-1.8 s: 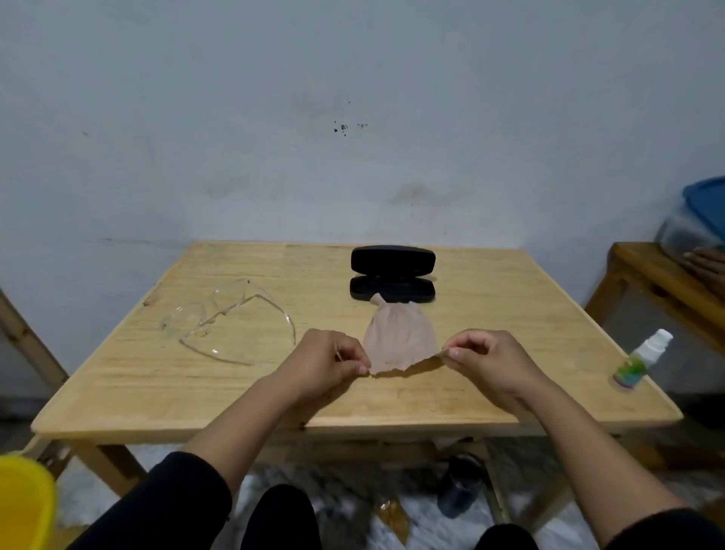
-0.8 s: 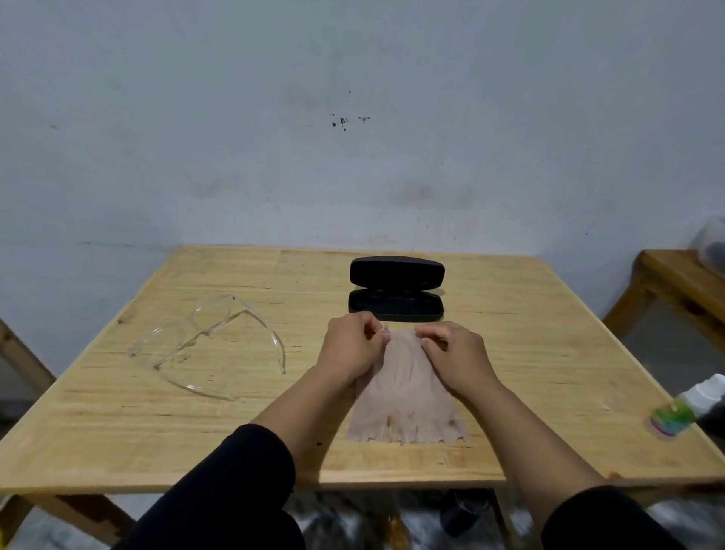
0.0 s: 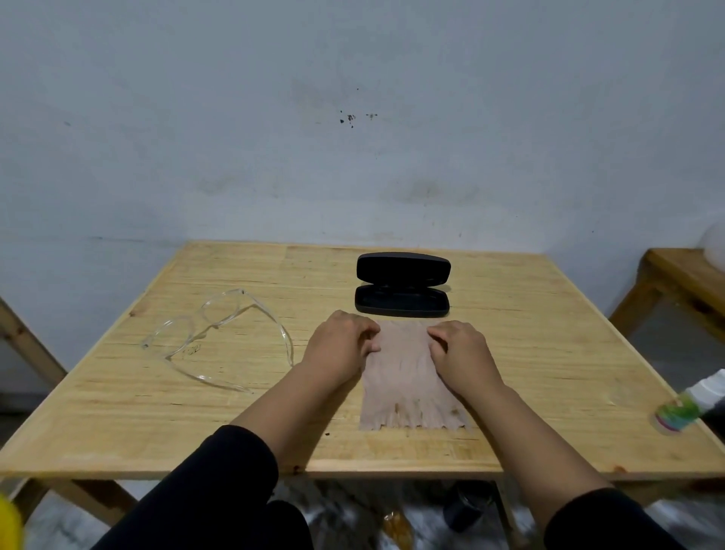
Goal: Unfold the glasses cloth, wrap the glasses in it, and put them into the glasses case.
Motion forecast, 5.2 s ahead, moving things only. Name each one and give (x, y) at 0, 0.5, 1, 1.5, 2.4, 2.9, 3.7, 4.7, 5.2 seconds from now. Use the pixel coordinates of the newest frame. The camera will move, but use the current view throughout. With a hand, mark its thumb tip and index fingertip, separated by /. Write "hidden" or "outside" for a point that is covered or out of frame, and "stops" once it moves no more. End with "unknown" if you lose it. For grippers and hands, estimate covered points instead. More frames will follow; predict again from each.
pink glasses cloth: (406, 378) (406, 379) (401, 387) (401, 387) (401, 387) (401, 387) (401, 387) (412, 360) (407, 359)
clear-framed glasses: (202, 324) (202, 324) (202, 324) (207, 326) (344, 338) (416, 357) (411, 357) (411, 357) (408, 349)
left hand: (379, 342)/(377, 327) (384, 401)/(378, 376) (329, 364)/(331, 349) (186, 377)/(199, 357) (306, 295)/(307, 280) (387, 319)/(389, 308) (360, 366)/(361, 345) (384, 341)/(370, 340) (375, 317)/(375, 319)
right hand: (434, 337)/(427, 326) (435, 393)/(428, 382) (399, 354)/(388, 343) (293, 325)/(272, 317) (407, 276)/(398, 272) (486, 310)/(482, 305) (468, 399)/(462, 378) (454, 357)/(450, 345) (462, 332)/(459, 328)

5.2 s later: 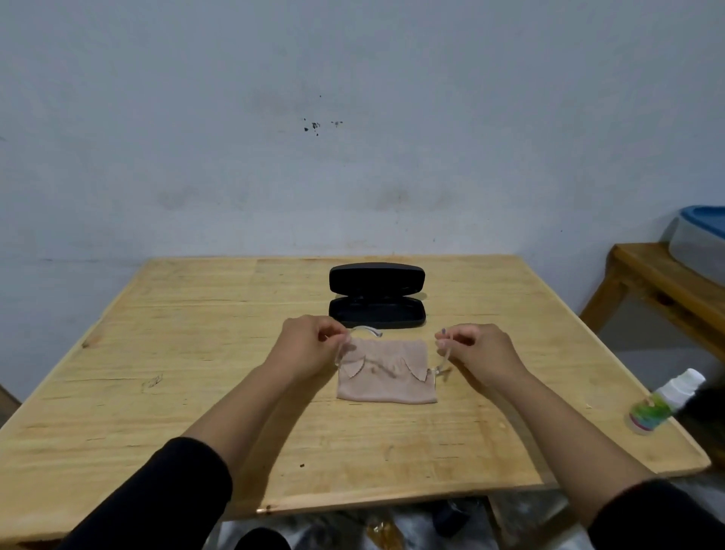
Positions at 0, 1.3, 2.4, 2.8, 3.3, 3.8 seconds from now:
left hand: (349, 333)/(350, 334) (340, 355)/(342, 339) (348, 358)/(346, 363) (338, 384)/(336, 383) (329, 346)/(337, 345) (348, 351)/(356, 352)
right hand: (439, 343)/(436, 339) (452, 349)/(441, 343) (422, 365)/(417, 365) (431, 388)/(426, 386) (435, 351)/(428, 343) (413, 364)/(411, 358)

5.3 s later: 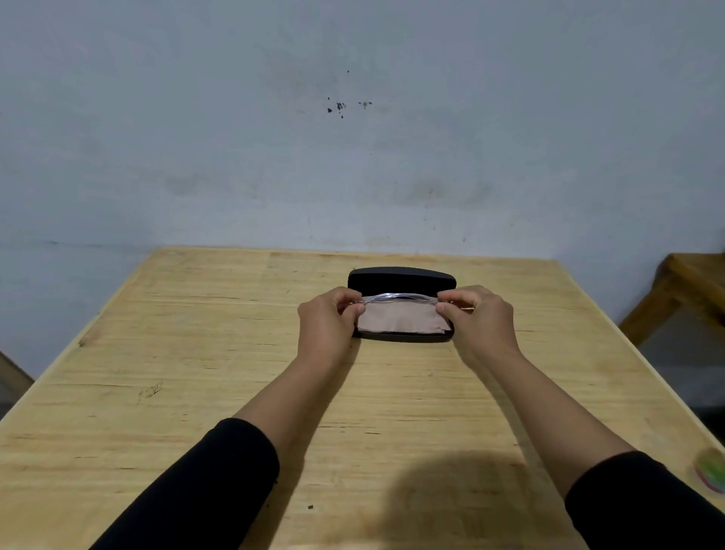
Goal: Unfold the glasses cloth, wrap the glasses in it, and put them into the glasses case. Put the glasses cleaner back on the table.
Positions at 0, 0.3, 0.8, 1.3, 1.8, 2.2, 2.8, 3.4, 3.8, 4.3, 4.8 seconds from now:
black glasses case: (402, 302) (402, 302) (400, 305) (400, 307) (400, 319) (402, 318) (377, 258) (376, 255) (380, 261) stops
left hand: (359, 303)/(360, 295) (361, 306)/(360, 296) (381, 332)/(341, 291) (376, 341)/(348, 300) (370, 342)/(343, 288) (365, 331)/(352, 293) (342, 263)/(333, 240) (346, 262)/(336, 239) (345, 257)/(333, 250) (379, 234)/(358, 222) (585, 324)/(547, 287)
right hand: (440, 303)/(438, 294) (437, 308)/(436, 301) (461, 270)/(455, 282) (446, 281)/(444, 287) (449, 318)/(448, 302) (439, 332)/(452, 304) (409, 265)/(421, 246) (403, 265)/(412, 244) (423, 273)/(436, 250) (476, 266)/(490, 236) outside

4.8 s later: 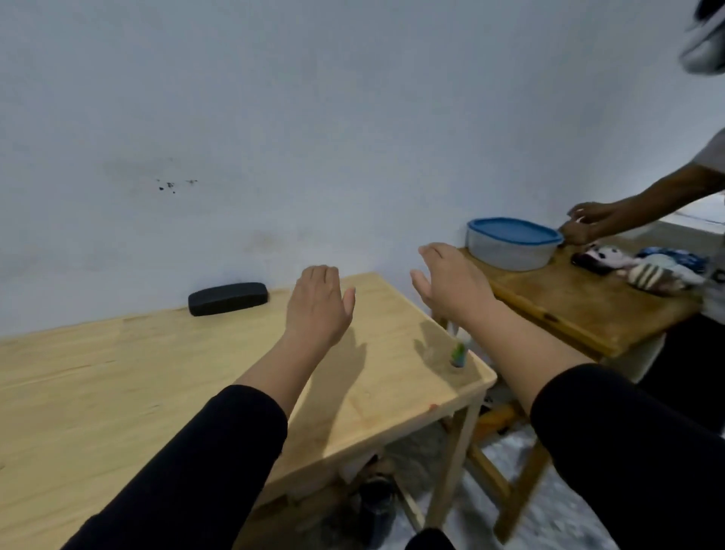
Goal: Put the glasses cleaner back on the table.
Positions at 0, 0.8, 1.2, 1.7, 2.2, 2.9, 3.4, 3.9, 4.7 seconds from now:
small spray bottle with green label: (460, 349) (460, 344) (459, 344) (459, 343) (458, 342) (460, 340) (458, 342) (427, 319) (295, 280)
clear bottle cap: (429, 355) (429, 355) (428, 355) (456, 307) (464, 318) (463, 320) (462, 323) (432, 299) (296, 264)
left hand: (351, 285)/(332, 273) (419, 361)/(406, 344) (439, 354)/(434, 342) (459, 306)/(462, 294) (463, 324)/(469, 305) (454, 345)/(462, 309) (455, 348)/(460, 316) (383, 321)/(372, 313) (252, 335)/(232, 325)
right hand: (414, 267)/(423, 243) (461, 351)/(478, 331) (465, 349)/(475, 331) (464, 349)/(471, 331) (463, 348)/(467, 330) (463, 344)/(469, 306) (463, 346)/(462, 312) (427, 320)/(430, 288) (297, 280)/(295, 256)

